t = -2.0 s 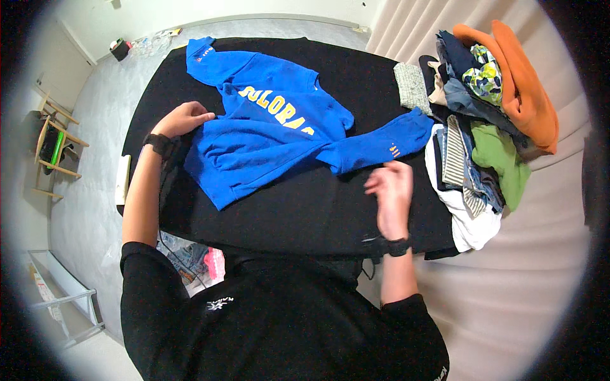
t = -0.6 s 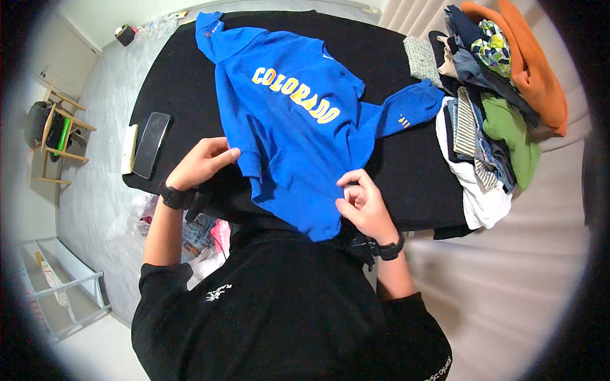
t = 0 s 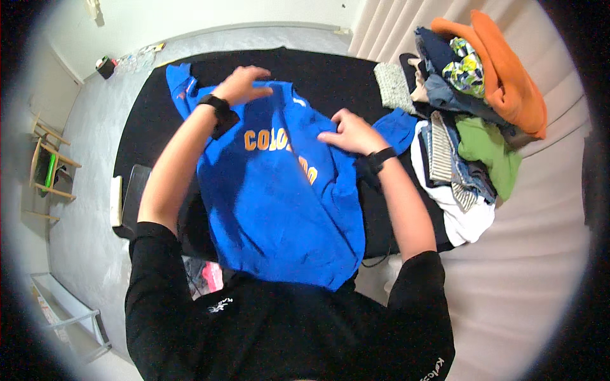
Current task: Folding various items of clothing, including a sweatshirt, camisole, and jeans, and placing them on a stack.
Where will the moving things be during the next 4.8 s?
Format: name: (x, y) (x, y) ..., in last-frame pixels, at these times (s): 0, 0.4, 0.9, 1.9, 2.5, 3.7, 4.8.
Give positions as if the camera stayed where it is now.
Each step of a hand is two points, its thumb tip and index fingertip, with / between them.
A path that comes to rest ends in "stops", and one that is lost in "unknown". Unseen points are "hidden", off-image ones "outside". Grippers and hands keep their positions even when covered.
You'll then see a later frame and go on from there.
blue Colorado sweatshirt: (279, 181) (287, 161) (283, 175) (281, 178) (272, 181) (288, 182) (279, 184)
left hand: (270, 91)/(268, 75) (256, 62)/(251, 62) (179, 88)/(162, 95) (108, 118)/(112, 113) (109, 135)/(105, 123) (97, 138)/(93, 132) (210, 258)/(213, 247)
right hand: (322, 137)/(335, 123) (338, 63)/(340, 60) (394, 132)/(412, 122) (514, 132)/(516, 125) (472, 165)/(478, 162) (387, 189)/(387, 188) (360, 251)/(363, 239)

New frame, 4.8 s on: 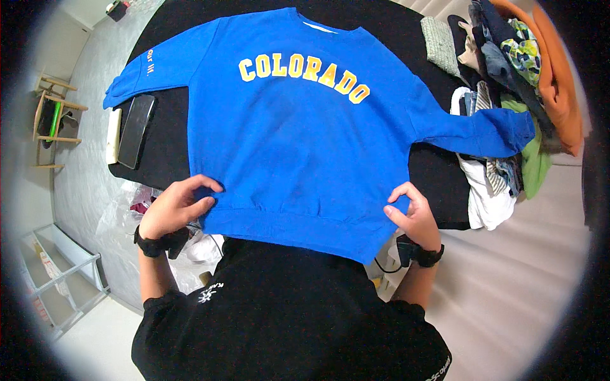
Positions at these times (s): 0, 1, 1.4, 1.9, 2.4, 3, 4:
left hand: (214, 202)/(218, 190) (260, 13)/(253, 14) (253, 28)/(257, 16) (247, 58)/(259, 40) (247, 54)/(258, 41) (278, 49)/(282, 59) (272, 48)/(265, 38)
right hand: (383, 213)/(388, 200) (382, 37)/(383, 40) (377, 48)/(383, 34) (495, 140)/(508, 134) (513, 143)/(524, 150) (407, 94)/(410, 70) (396, 116)/(402, 111)

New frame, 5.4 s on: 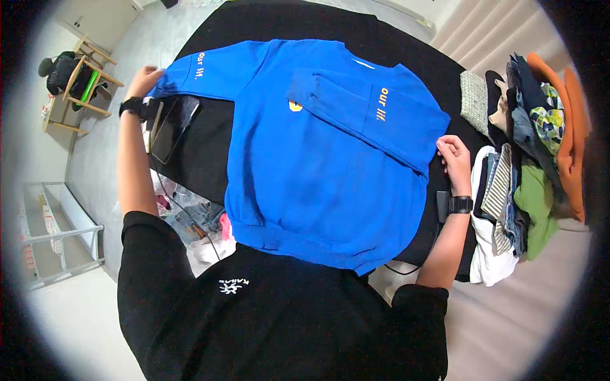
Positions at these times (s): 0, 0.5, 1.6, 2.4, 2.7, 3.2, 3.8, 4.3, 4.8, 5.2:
blue Colorado sweatshirt: (329, 152) (328, 150) (335, 157) (339, 162) (338, 163) (359, 113) (351, 109) (349, 128) (338, 161) (294, 142)
left hand: (167, 70)/(160, 69) (145, 79)/(148, 75) (283, 68)/(275, 66) (223, 205)/(250, 206) (230, 229)/(244, 221) (246, 64)/(246, 72) (293, 59)/(276, 52) (247, 53)/(251, 46) (248, 130)/(243, 104) (238, 117)/(250, 127)
right hand: (438, 142)/(438, 142) (439, 140)/(439, 139) (423, 124)/(431, 130) (384, 270)/(384, 243) (385, 259)/(377, 248) (478, 155)/(480, 146) (420, 119)/(442, 108) (451, 151)/(461, 132) (416, 200)/(438, 169) (341, 173)/(337, 138)

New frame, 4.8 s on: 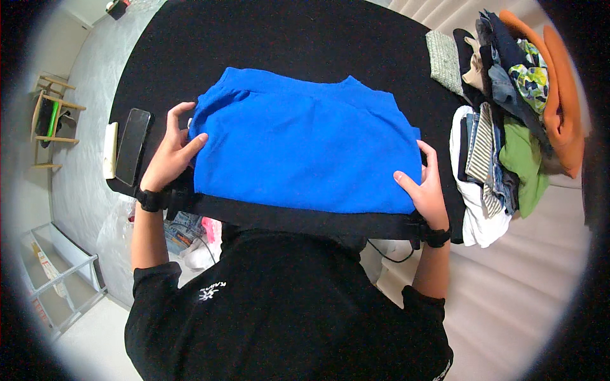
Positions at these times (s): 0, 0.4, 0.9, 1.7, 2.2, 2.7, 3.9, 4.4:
blue Colorado sweatshirt: (305, 145) (253, 135) (252, 136) (296, 157) (538, 62) (570, 88) hidden hidden
pink gingham camisole: (212, 230) (212, 230) (212, 230) (212, 230) (212, 230) (212, 230) (212, 230) (223, 220)
left hand: (204, 132)/(194, 106) (190, 121)/(206, 128) (214, 144)/(215, 126) (239, 156)/(255, 108) (265, 131)/(269, 100) (263, 125)/(265, 108) (190, 239)/(191, 238) (228, 220)/(224, 217)
right hand: (394, 174)/(414, 138) (304, 166)/(293, 127) (289, 158)/(312, 123) (328, 190)/(334, 145) (569, 126)/(573, 97) (576, 117)/(576, 124) (540, 66)/(559, 64) unknown

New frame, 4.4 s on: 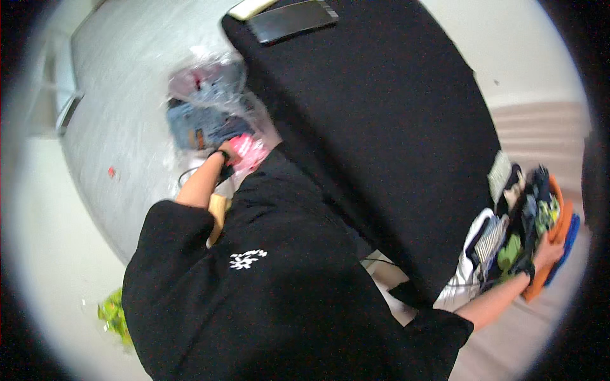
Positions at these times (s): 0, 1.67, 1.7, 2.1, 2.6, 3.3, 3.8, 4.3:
pink gingham camisole: (247, 152) (418, 113) (419, 113) (422, 114) (426, 114) (490, 120) (462, 136) (443, 135)
left hand: (238, 157)/(236, 153) (411, 68)/(408, 71) (411, 69)/(408, 72) (411, 72)/(407, 76) (413, 74)/(410, 77) (480, 115)/(475, 112) (495, 100)/(483, 94) (394, 86)/(413, 88)
right hand: (549, 228)/(565, 232) (552, 258)/(565, 261) (553, 257)/(565, 261) (565, 264)/(564, 269) (562, 249)/(567, 250) (436, 130)/(494, 120) (499, 150)/(496, 131) (424, 164)/(432, 148)

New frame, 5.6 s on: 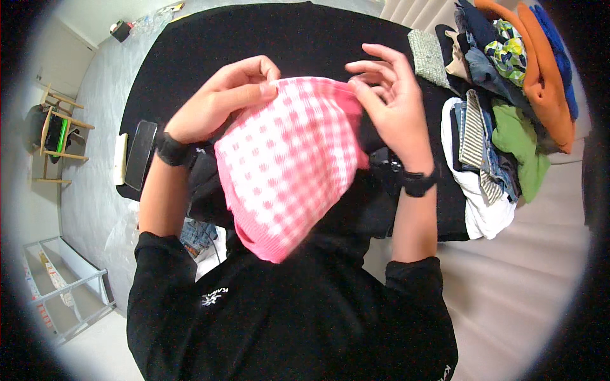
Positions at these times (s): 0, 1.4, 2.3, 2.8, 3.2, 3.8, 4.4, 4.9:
pink gingham camisole: (289, 162) (302, 153) (308, 128) (306, 125) (305, 145) (335, 142) (325, 172) (323, 169)
left hand: (270, 91)/(271, 92) (301, 145)/(301, 132) (233, 131)/(249, 116) (229, 109)/(239, 92) (217, 126)/(229, 102) (272, 261)/(308, 235) (296, 107)/(289, 94) (294, 108)/(290, 103)
right hand: (350, 86)/(365, 50) (297, 165)/(304, 110) (385, 129)/(389, 113) (400, 123)/(402, 88) (407, 140)/(404, 108) outside (411, 186)/(415, 150) (395, 184)/(392, 172)

